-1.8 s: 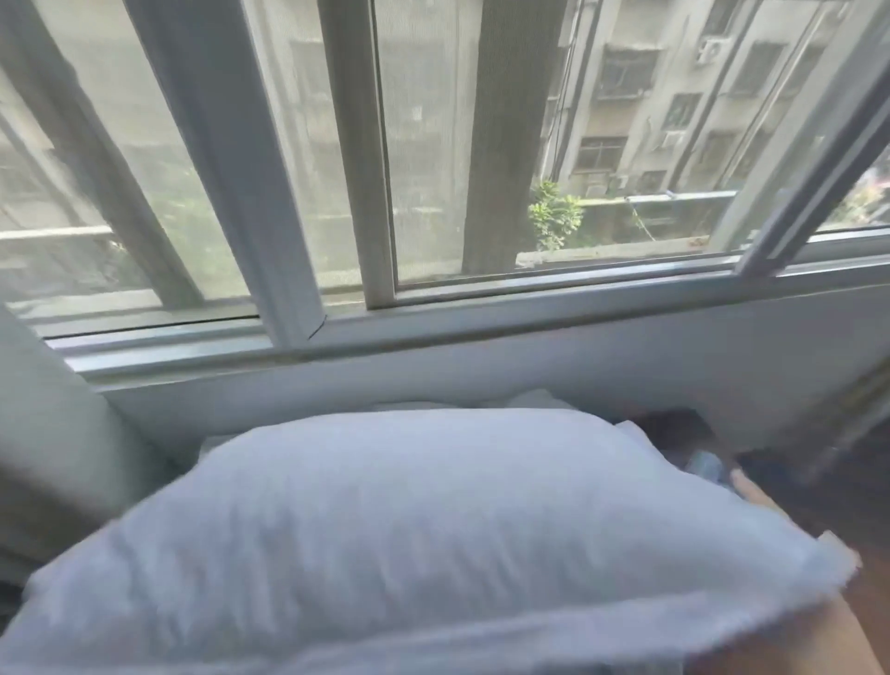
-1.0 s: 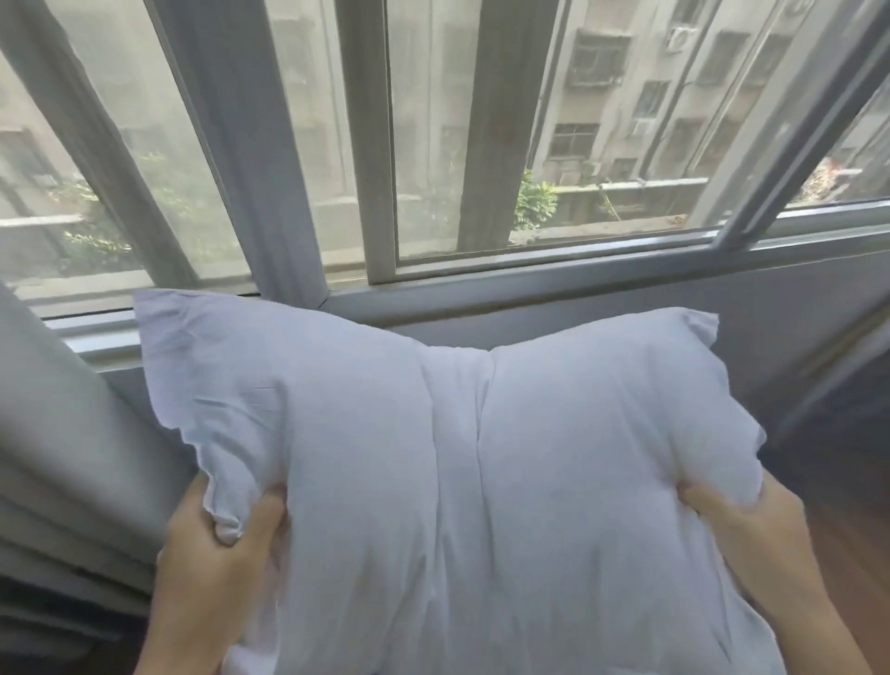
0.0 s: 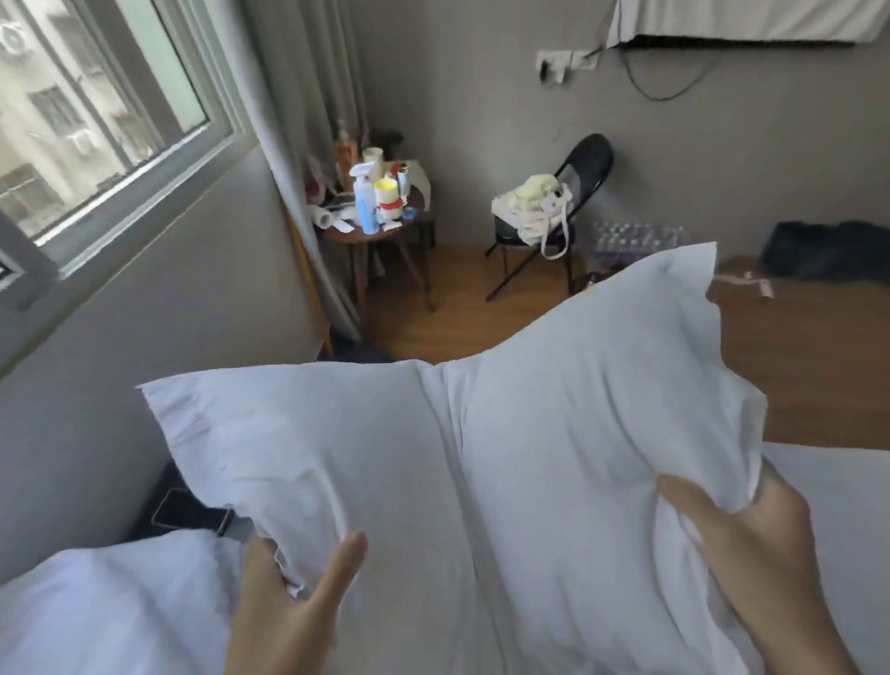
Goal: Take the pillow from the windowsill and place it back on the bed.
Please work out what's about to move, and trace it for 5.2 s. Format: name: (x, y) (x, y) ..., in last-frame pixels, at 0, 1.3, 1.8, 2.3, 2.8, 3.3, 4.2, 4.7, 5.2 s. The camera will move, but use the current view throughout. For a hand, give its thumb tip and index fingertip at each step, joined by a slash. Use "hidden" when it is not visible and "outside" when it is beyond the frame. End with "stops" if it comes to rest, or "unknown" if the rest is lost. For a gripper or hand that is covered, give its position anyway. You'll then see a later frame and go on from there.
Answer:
white pillow: (487, 508) (518, 232) (601, 191) (742, 201) (866, 194) outside outside outside outside
left hand: (364, 548)/(312, 487) (474, 216)/(457, 219) (570, 169)/(552, 174) (725, 167)/(713, 174) (847, 179)/(851, 169) outside outside outside outside
right hand: (663, 479)/(687, 463) (583, 239)/(601, 232) (654, 209)/(672, 211) (779, 235)/(812, 242) outside outside outside outside outside

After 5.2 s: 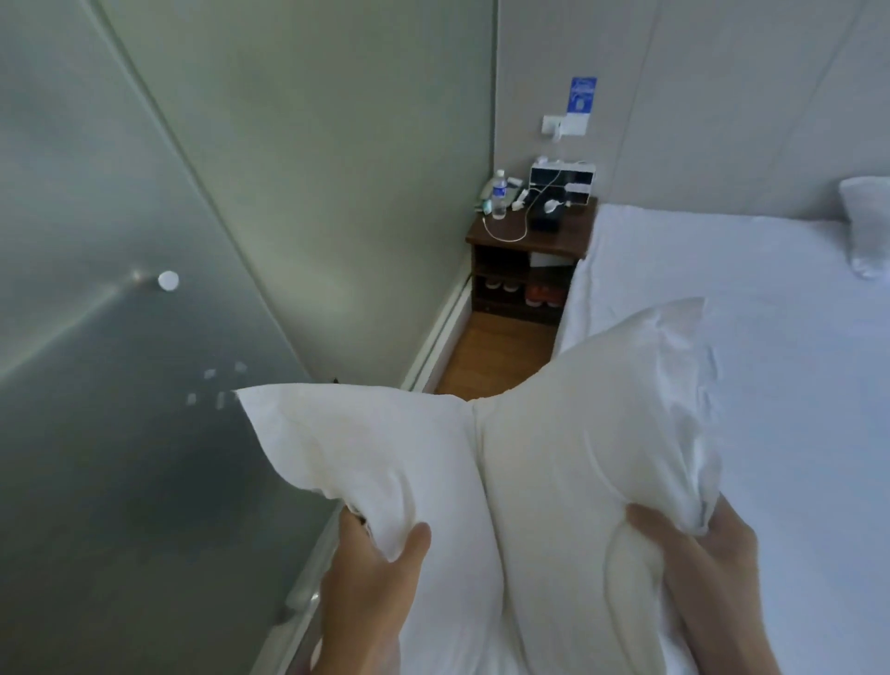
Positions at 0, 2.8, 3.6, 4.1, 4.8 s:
white pillow: (508, 522) (702, 186) (678, 166) (687, 164) (696, 137)
left hand: (427, 523)/(380, 495) (668, 164)/(661, 164) (633, 135)/(611, 140) (646, 170)/(652, 159) unknown
right hand: (631, 516)/(648, 492) (722, 183)/(754, 195) (706, 136)/(730, 139) (705, 186)/(715, 178) unknown

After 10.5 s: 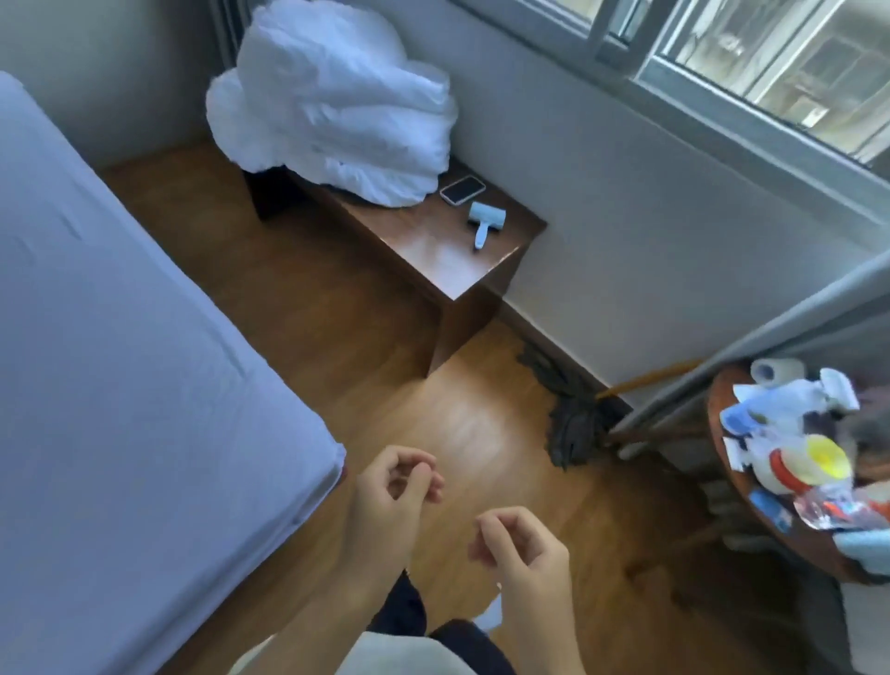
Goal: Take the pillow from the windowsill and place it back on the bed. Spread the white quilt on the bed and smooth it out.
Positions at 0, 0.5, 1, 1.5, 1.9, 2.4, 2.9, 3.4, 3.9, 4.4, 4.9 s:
left hand: (422, 470)/(435, 471) (343, 262)/(352, 255) (251, 132)/(256, 127) outside outside outside outside outside outside outside outside
right hand: (482, 520)/(474, 542) (395, 239)/(391, 245) (280, 105)/(282, 109) outside outside outside outside outside outside outside outside

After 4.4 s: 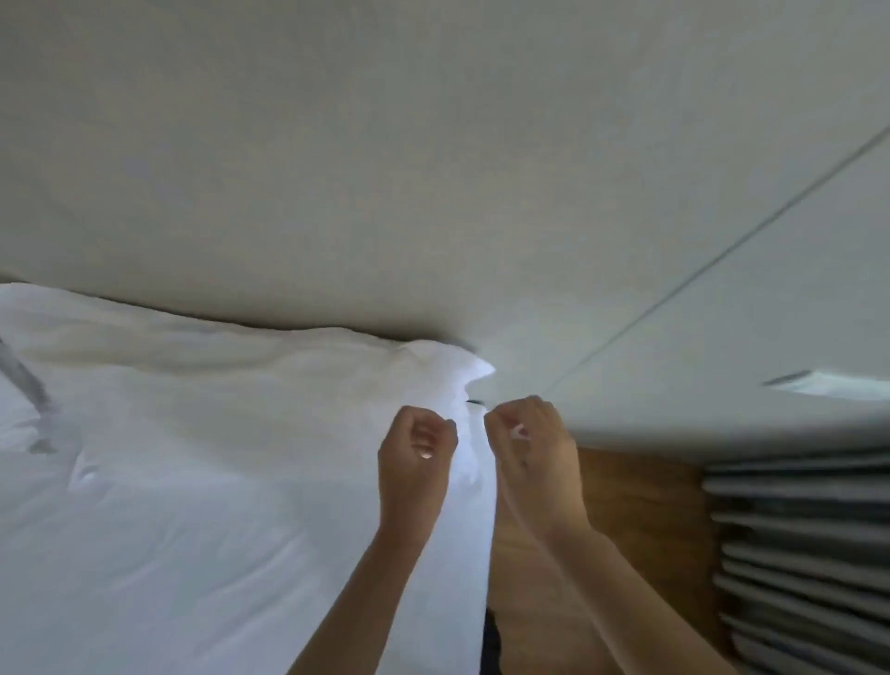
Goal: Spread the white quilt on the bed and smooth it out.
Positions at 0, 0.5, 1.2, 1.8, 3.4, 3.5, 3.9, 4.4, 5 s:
left hand: (452, 426)/(447, 433) outside outside unknown
right hand: (495, 418)/(490, 429) outside unknown

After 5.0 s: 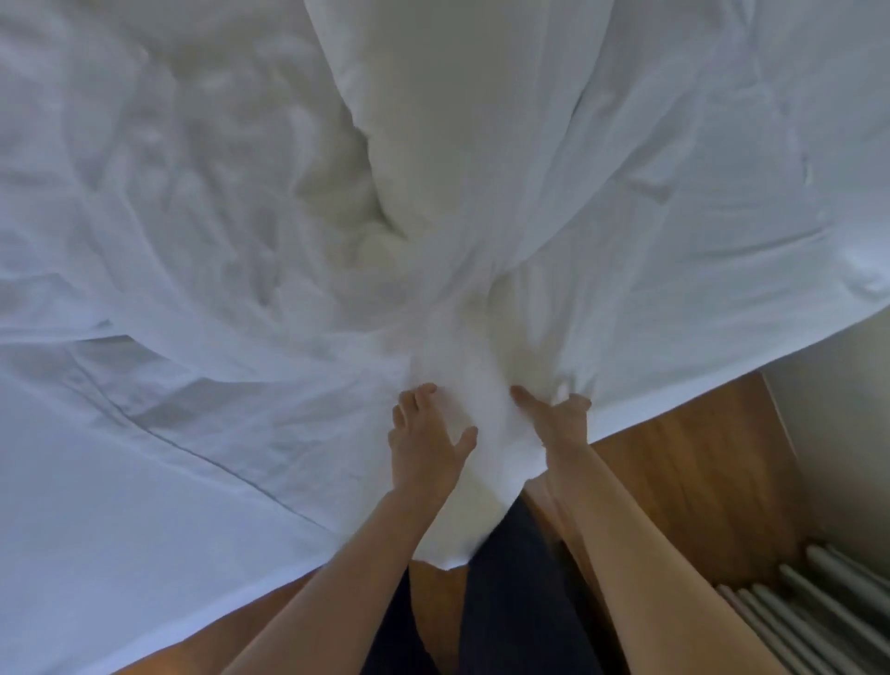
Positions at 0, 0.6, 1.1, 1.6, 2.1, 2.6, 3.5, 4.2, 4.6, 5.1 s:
white quilt: (375, 209) (311, 242) (206, 243) (129, 275) (218, 245) (205, 280) (154, 249) (166, 259) (183, 239) (308, 223)
left hand: (475, 423)/(433, 385) (360, 425)/(362, 396) (14, 594)/(1, 567) outside (265, 560)/(239, 494) (375, 463)/(327, 431) (297, 470)/(279, 467) (68, 183)/(33, 169) (189, 184)/(154, 157) (459, 255)/(482, 235)
right hand: (512, 387)/(563, 396) (463, 304)/(483, 329) (202, 458)/(232, 454) outside (330, 435)/(376, 430) (377, 398)/(389, 384) (334, 7)/(431, 9) (367, 252)/(484, 203) (488, 320)/(521, 371) (579, 300)/(674, 231)

